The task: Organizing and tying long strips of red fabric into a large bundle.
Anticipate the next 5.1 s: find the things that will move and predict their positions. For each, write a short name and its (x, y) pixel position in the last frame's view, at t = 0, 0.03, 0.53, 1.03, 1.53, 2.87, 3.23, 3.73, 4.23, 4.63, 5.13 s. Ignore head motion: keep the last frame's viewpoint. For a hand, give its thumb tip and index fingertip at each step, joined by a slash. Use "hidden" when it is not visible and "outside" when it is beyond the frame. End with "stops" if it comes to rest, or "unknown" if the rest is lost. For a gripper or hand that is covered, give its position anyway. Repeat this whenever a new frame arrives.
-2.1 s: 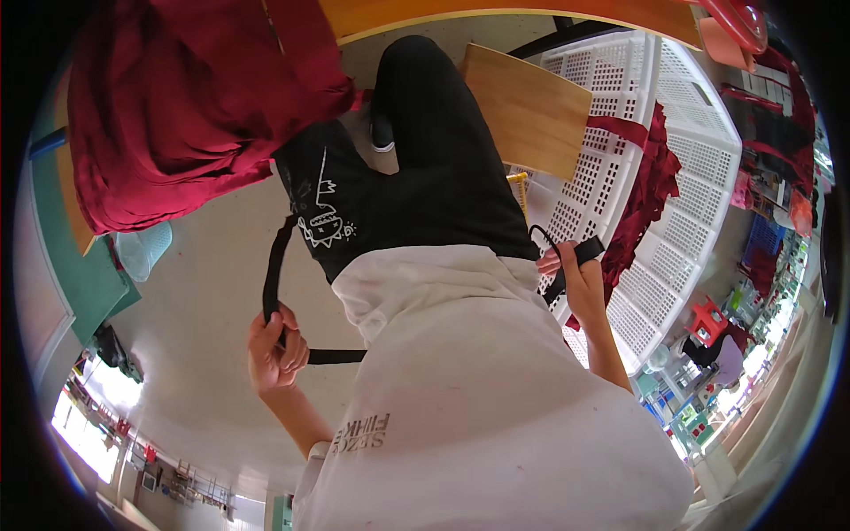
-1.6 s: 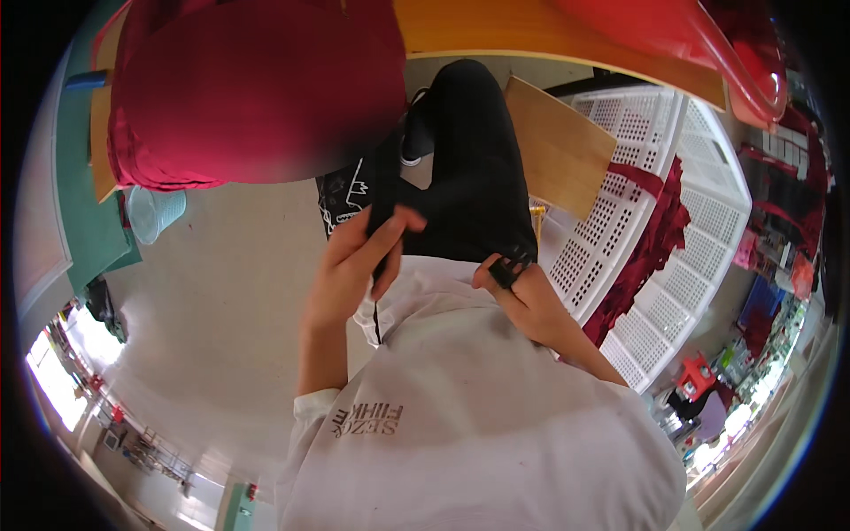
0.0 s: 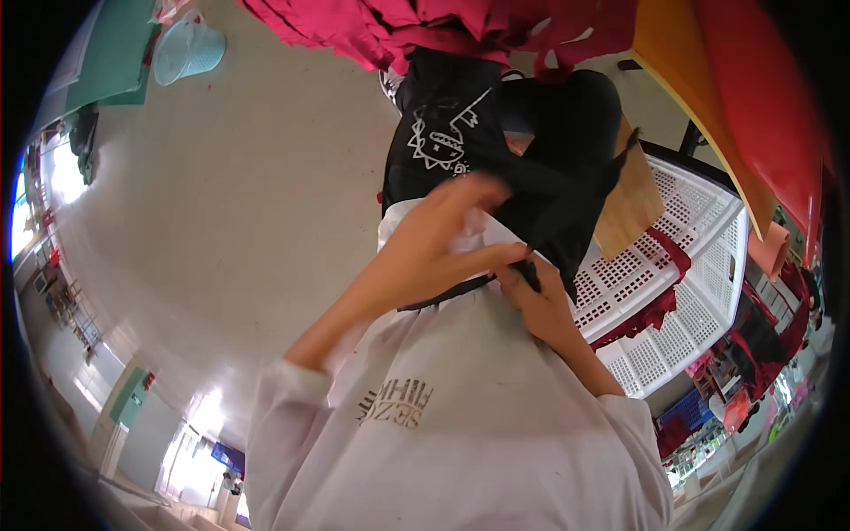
left hand: (524, 248)/(512, 216) (478, 266)/(464, 237) (421, 325)/(409, 304) (395, 325)/(393, 309) (393, 306)/(398, 298) (390, 334)/(397, 327) (392, 344)/(400, 338) (412, 356)/(420, 346) (345, 285)/(354, 294) (272, 275)/(294, 273) (413, 277)/(422, 248)
right hand: (494, 272)/(491, 273) (495, 265)/(492, 270) (488, 245)/(489, 259) (507, 264)/(496, 271) (511, 274)/(508, 293) (521, 260)/(514, 278) (525, 258)/(519, 277) (543, 274)/(540, 294) (503, 285)/(510, 277) (579, 278)/(572, 295) (574, 263)/(555, 272)

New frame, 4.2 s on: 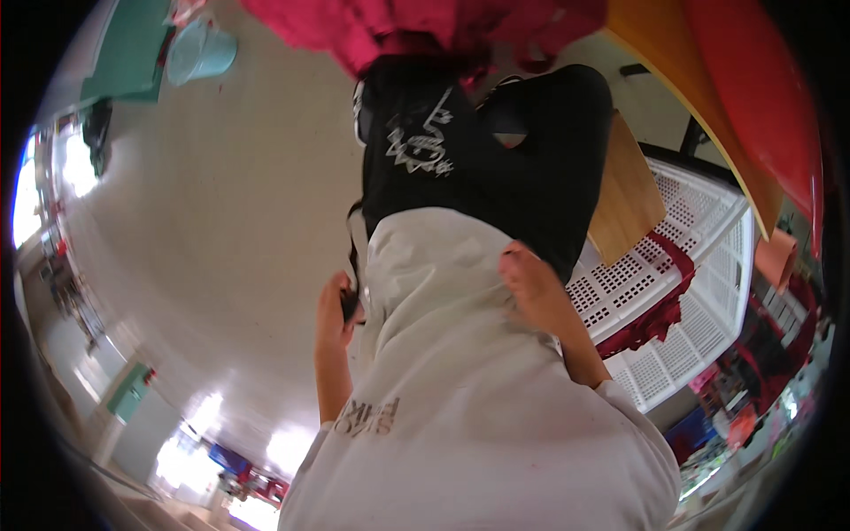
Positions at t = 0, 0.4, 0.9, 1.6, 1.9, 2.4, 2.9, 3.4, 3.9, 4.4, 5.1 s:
left hand: (339, 276)/(347, 285) (265, 255)/(287, 255) (402, 268)/(413, 239) (353, 260)/(348, 255) (350, 253)/(355, 231) (346, 276)/(348, 263) (376, 271)/(351, 278) (451, 296)/(461, 272) (438, 300)/(450, 280) (444, 306)/(460, 277) (458, 318)/(460, 292)
right hand: (492, 281)/(500, 275) (573, 279)/(565, 297) (569, 264)/(549, 273) (590, 250)/(570, 265) (567, 251)/(528, 274) (512, 302)/(519, 284) (524, 308)/(524, 277) (485, 318)/(479, 280) (483, 319)/(471, 288) (468, 324)/(467, 282) (467, 329)/(474, 264)

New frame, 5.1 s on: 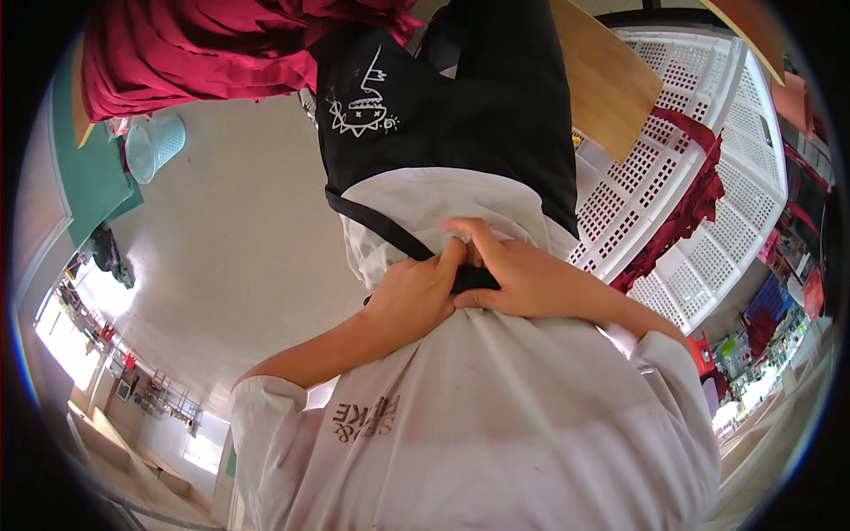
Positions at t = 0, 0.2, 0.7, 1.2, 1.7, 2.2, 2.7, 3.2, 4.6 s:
left hand: (461, 288)/(451, 261) (460, 291)/(450, 251) (358, 220)/(356, 210) (245, 95)/(197, 104) (335, 19)/(285, 27) (290, 142)/(277, 130) (329, 321)/(342, 321) unknown
right hand: (464, 303)/(449, 230) (496, 291)/(489, 247) (477, 242)/(474, 225) (521, 172)/(521, 156) (479, 166)/(483, 152) (206, 118)/(197, 81) (211, 162)/(228, 145) (143, 152)/(155, 144) unknown

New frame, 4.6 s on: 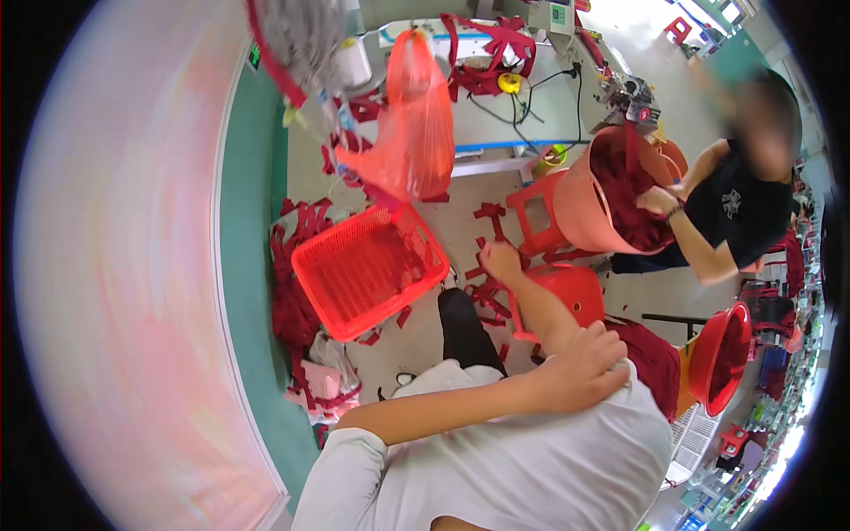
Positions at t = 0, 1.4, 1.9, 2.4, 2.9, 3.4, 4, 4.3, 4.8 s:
bunch of loose red fabric strips: (491, 56) hidden (497, 129) (480, 121) (530, 34) (526, 27) (498, 145) (502, 131) (583, 13)
left hand: (625, 374)/(616, 367) (397, 375)/(406, 382) (387, 387)/(395, 393) (398, 397)/(406, 406) (377, 374)/(384, 381) (381, 372)/(386, 381) (386, 391)/(394, 400) (386, 377)/(396, 385) (369, 352)/(373, 362)

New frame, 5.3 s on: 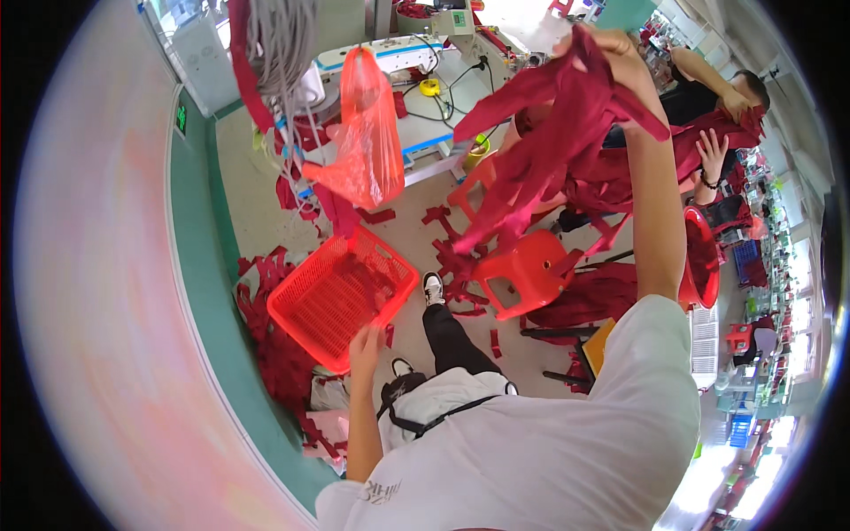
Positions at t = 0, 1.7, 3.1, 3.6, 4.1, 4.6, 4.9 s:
bunch of loose red fabric strips: (564, 119) hidden (572, 459) (652, 498) (712, 456) (642, 408) (633, 402)
left hand: (374, 328)/(382, 333) (275, 130)/(276, 128) (567, 472)/(585, 460) (607, 483)/(614, 479) (577, 395)/(580, 388) (639, 407)/(638, 400) (619, 406)/(615, 396)
right hand: (571, 52)/(551, 46) (486, 439)/(480, 442) (554, 455)/(561, 446) (682, 489)/(677, 494) (743, 448)/(740, 446) (642, 421)/(646, 406) (653, 414)/(649, 401)

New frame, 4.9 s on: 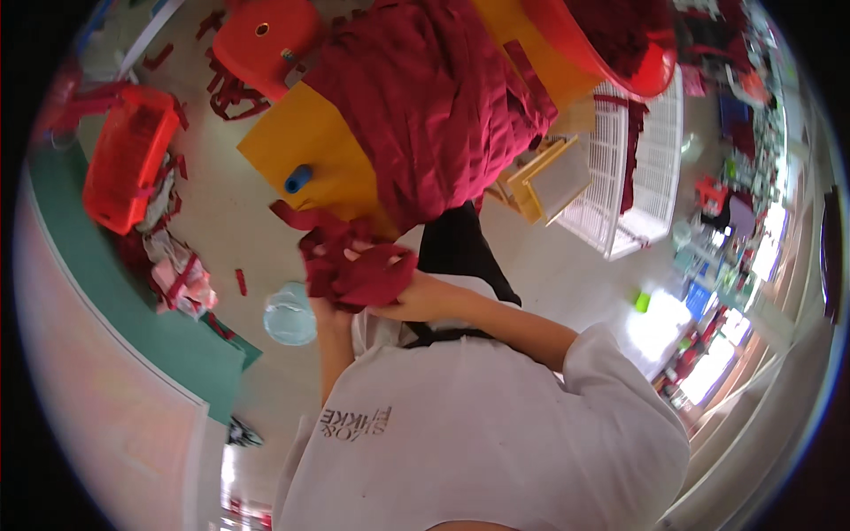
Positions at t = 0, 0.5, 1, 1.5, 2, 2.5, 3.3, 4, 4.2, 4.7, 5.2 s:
bunch of loose red fabric strips: (353, 263) (334, 223) (311, 240) (302, 217) (317, 202) (332, 226) (371, 205) stops
long red fabric strip: hidden hidden hidden hidden hidden hidden (551, 137) (551, 137) (550, 146) (604, 166) (606, 177)
left hand: (317, 265)/(323, 240) (319, 223)/(299, 226) (289, 235)/(272, 232) (292, 235)/(270, 244) (320, 159)/(295, 165) (336, 165)/(287, 200) (527, 177)/(526, 172) (507, 184)/(505, 182) (526, 169)/(517, 165) (553, 156)/(549, 160) (582, 178)/(575, 176)
right hand: (375, 309)/(355, 280) (514, 188)/(512, 179) (517, 163)/(516, 161) (365, 201)/(344, 184) (410, 171)/(401, 154) (406, 176)/(402, 163) (538, 114)/(540, 109) (508, 127)/(507, 112) (515, 130)/(506, 124) (555, 136)/(541, 136) (576, 116)/(567, 120)

